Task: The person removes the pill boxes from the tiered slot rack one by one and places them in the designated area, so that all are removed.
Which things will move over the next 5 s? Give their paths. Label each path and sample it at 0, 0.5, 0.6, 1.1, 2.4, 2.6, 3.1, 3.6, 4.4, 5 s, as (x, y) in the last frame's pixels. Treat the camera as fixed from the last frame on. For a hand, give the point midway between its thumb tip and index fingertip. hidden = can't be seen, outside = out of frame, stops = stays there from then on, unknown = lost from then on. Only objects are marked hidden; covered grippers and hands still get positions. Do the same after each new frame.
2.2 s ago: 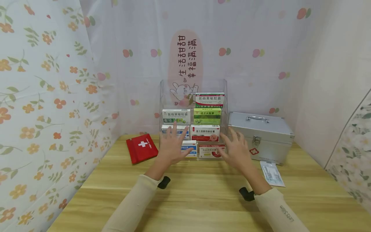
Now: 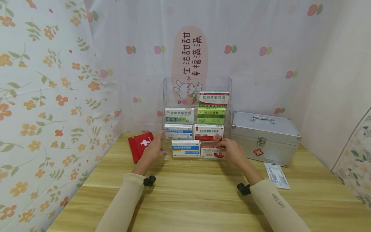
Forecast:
white pill box with red ring design: (213, 151) (213, 151) (214, 149) (215, 147) (208, 158) (206, 160) (204, 164) (199, 166) (194, 165) (184, 165)
right hand: (220, 150) (221, 149) (221, 148) (223, 143) (217, 153) (215, 156) (213, 159) (209, 162) (204, 166) (195, 165)

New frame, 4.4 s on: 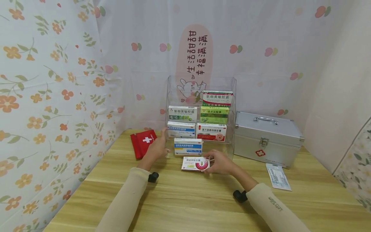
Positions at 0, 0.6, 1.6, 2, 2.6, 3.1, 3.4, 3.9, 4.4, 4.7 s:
white pill box with red ring design: (196, 164) (186, 163) (177, 165) stops
right hand: (206, 165) (197, 163) (188, 167) (188, 166) (196, 157) (201, 150) (202, 147) (201, 146) stops

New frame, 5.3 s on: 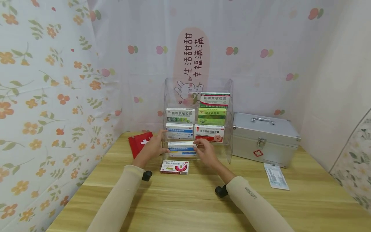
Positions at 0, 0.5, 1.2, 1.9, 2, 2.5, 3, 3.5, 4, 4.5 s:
white, blue and yellow pill box: (183, 150) (185, 148) (190, 147) (195, 145) (196, 146) (201, 153) (205, 160) (206, 165) (203, 167) (203, 167)
right hand: (196, 147) (198, 146) (201, 147) (208, 143) (209, 145) (215, 151) (219, 156) (218, 159) stops

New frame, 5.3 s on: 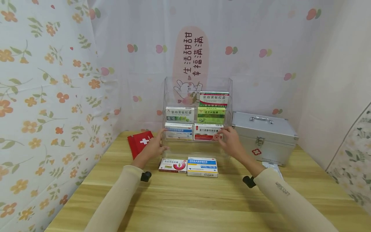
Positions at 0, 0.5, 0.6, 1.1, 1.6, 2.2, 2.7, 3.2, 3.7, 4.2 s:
red and white pill box: (209, 133) (209, 133) (209, 133) (209, 132) (208, 132) (209, 128) (211, 123) (213, 128) (217, 139) (220, 147)
right hand: (219, 137) (216, 132) (216, 132) (215, 134) (219, 134) (221, 128) (223, 122) (227, 126) (230, 135) (237, 144)

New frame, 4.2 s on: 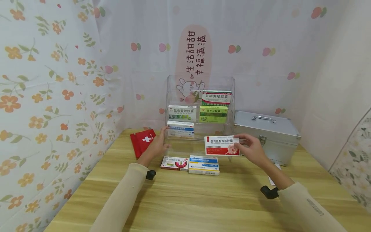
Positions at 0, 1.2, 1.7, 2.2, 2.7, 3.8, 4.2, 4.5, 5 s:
red and white pill box: (222, 146) (239, 161) (237, 164) (237, 165) (237, 165) (227, 161) stops
right hand: (239, 143) (252, 154) (250, 160) (249, 163) (251, 162) (226, 140) (211, 136) (204, 136) (194, 132)

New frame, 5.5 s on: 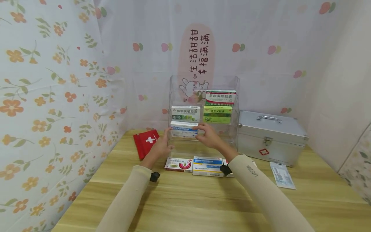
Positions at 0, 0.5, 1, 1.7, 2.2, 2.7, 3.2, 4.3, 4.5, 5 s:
white, blue and yellow pill box: (184, 130) (185, 130) (188, 127) (194, 127) (195, 131) (192, 138) (190, 144) (187, 170) (186, 176) (182, 181)
right hand: (195, 133) (195, 133) (199, 127) (205, 128) (207, 131) (205, 138) (203, 147) (200, 168) (199, 172) (196, 177)

